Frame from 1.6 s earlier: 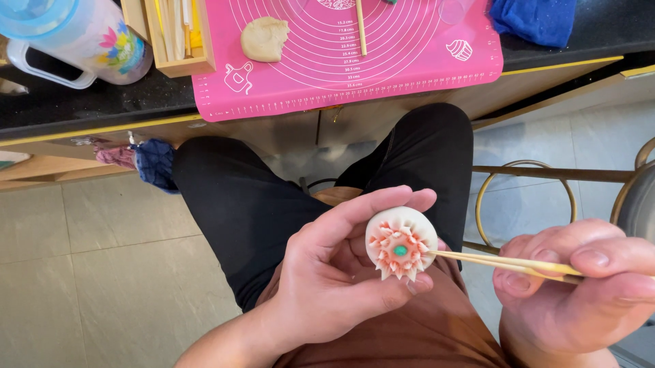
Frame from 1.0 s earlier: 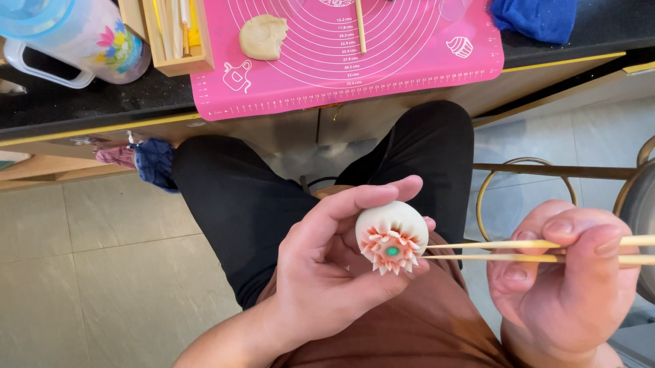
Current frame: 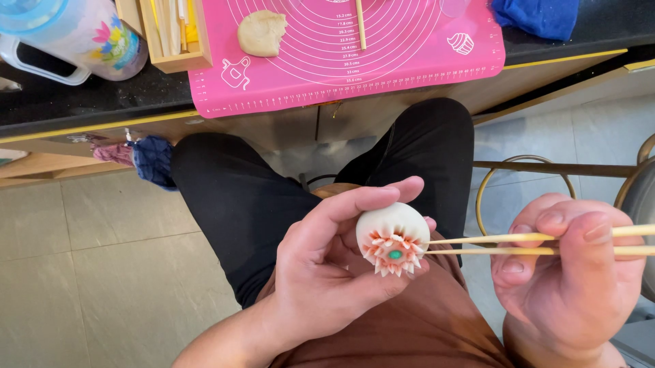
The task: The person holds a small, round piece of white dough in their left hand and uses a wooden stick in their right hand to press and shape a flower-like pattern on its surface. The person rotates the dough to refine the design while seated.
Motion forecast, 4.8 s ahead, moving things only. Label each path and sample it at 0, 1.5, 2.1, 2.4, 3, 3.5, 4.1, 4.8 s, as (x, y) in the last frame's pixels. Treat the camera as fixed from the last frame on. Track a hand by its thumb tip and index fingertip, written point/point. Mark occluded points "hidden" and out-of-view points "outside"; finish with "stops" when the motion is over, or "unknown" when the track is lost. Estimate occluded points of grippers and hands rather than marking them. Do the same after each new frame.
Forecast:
white dough flower with pink petals: (393, 239) (394, 236) (388, 229) (389, 224) (373, 177) (363, 165) (388, 242) (396, 245)
pair of pointed wooden chopsticks: (542, 244) (545, 262) (543, 258) (541, 256) (612, 92) (614, 108) (544, 260) (541, 281)
left hand: (415, 277)/(394, 201) (416, 270)/(392, 193) (416, 261)/(387, 186) (418, 256)/(389, 181) (399, 202)/(378, 146) (390, 190)/(366, 140) (415, 286)/(388, 207) (421, 291)/(402, 203)
right hand: (588, 223)/(548, 231) (618, 253)/(568, 260) (632, 254)/(578, 259) (630, 250)/(576, 253) (634, 74)/(617, 77) (630, 90)/(615, 95) (652, 268)/(599, 256) (639, 308)/(579, 278)

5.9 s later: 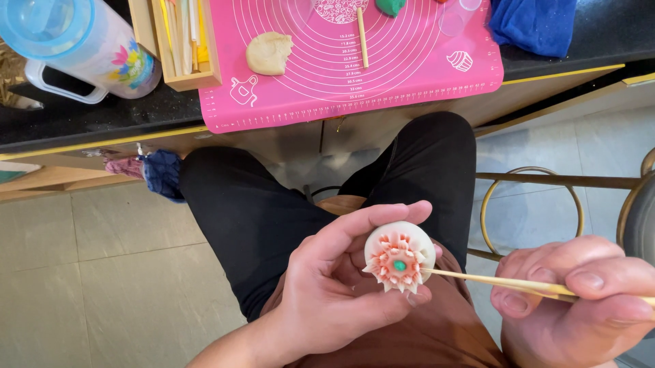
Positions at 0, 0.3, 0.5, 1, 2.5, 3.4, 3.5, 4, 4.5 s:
pair of pointed wooden chopsticks: (540, 288) (541, 287) (540, 285) (540, 285) (538, 264) (536, 258) (537, 258) (540, 260) (540, 268)
left hand: (426, 302)/(407, 214) (428, 303)/(410, 214) (426, 304)/(410, 214) (428, 303)/(413, 212) (417, 293)/(396, 218) stops
right hand: (641, 313)/(580, 286) (642, 309)/(578, 282) (642, 306)/(579, 280) (646, 306)/(584, 280) (594, 243)/(546, 253) (580, 234)/(539, 246) (579, 235)/(538, 245) (579, 239)/(540, 248) (590, 254)/(548, 260)

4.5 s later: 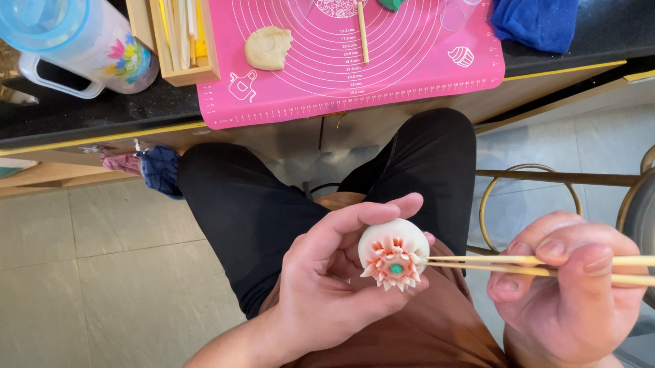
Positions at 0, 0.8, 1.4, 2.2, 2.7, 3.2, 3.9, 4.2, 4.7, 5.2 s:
white dough flower with pink petals: (394, 254) (394, 249) (391, 244) (385, 233) (384, 209) (376, 200) (377, 208) (380, 213) stops
pair of pointed wooden chopsticks: (542, 266) (545, 273) (546, 271) (635, 155) (588, 73) (627, 92) (534, 236) (533, 245) (529, 247) (527, 247)
left hand: (418, 292)/(394, 218) (419, 284)/(392, 212) (417, 278)/(388, 208) (409, 273)/(388, 196) (415, 240)/(389, 168) (399, 236)/(377, 170) (402, 245)/(382, 165) (404, 251)/(384, 167) stops
right hand: (593, 251)/(550, 258) (610, 265)/(561, 269) (618, 265)/(565, 273) outside (601, 54)/(587, 56) outside/(650, 90) (593, 232)/(548, 225) (608, 252)/(553, 237) (595, 254)/(545, 239) (591, 253)/(542, 238)

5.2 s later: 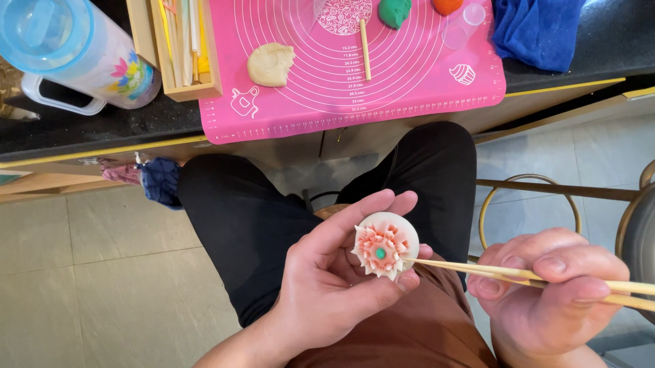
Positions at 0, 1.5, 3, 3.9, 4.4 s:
pair of pointed wooden chopsticks: (532, 278) (533, 278) (532, 262) stops
left hand: (411, 284)/(392, 196) (414, 292)/(395, 204) (410, 283)/(385, 213) (411, 290)/(387, 218) (410, 290)/(385, 218)
right hand: (598, 289)/(547, 269) (608, 286)/(556, 269) (572, 244)/(528, 251) (563, 239)/(524, 248) (560, 240)/(523, 248)

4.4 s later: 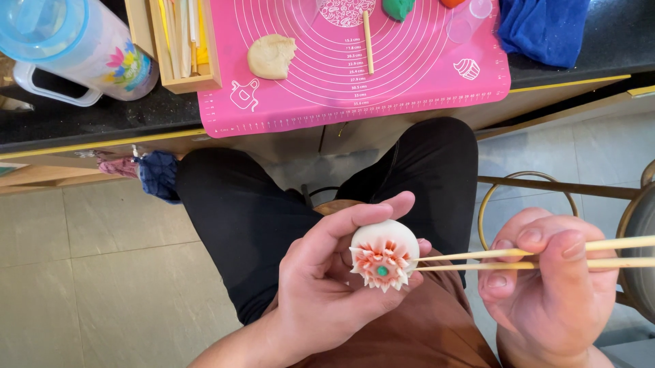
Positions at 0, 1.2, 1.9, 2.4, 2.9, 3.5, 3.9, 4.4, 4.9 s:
white dough flower with pink petals: (385, 255) (386, 252) (380, 245) (376, 240) (377, 239) (374, 202) (394, 188) (389, 226) (394, 268)
pair of pointed wooden chopsticks: (535, 259) (539, 274) (539, 278) (538, 272) (537, 270) (629, 110) (593, 104) (611, 186) (542, 296)
left hand: (413, 290)/(389, 216) (417, 281)/(388, 211) (409, 273)/(379, 207) (405, 267)/(377, 203) (408, 266)/(379, 201) (404, 228)/(381, 166) (421, 213)/(396, 165) (411, 263)/(394, 184) (421, 313)/(397, 230)
right hand: (567, 240)/(528, 248) (585, 268)/(550, 267) (585, 280)/(558, 281) (601, 269)/(557, 271) (597, 263)/(554, 267) (652, 92)/(638, 95) (607, 85)/(596, 90) outside/(643, 193) (647, 319)/(589, 295)

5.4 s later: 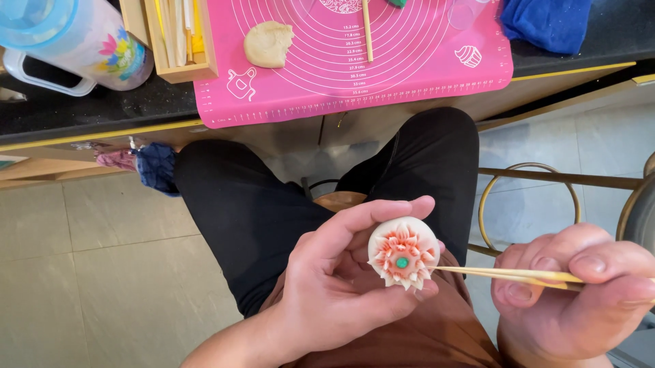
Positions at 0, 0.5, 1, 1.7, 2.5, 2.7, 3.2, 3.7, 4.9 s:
pair of pointed wooden chopsticks: (542, 277) (543, 277) (546, 283) (544, 278) (543, 278) (549, 282) (538, 265) (537, 264) (535, 270)
left hand: (428, 297)/(408, 212) (429, 297)/(411, 212) (427, 298)/(416, 213) (427, 299)/(414, 215) (423, 300)/(408, 218) (420, 294)/(395, 217) (421, 289)/(390, 217) stops
right hand: (643, 291)/(583, 273) (642, 288)/(580, 272) (644, 293)/(594, 282) (643, 290)/(584, 272) (643, 286)/(584, 271) (645, 273)/(591, 270) (601, 248)/(555, 255) (592, 245)/(549, 252) (607, 258)/(552, 267)

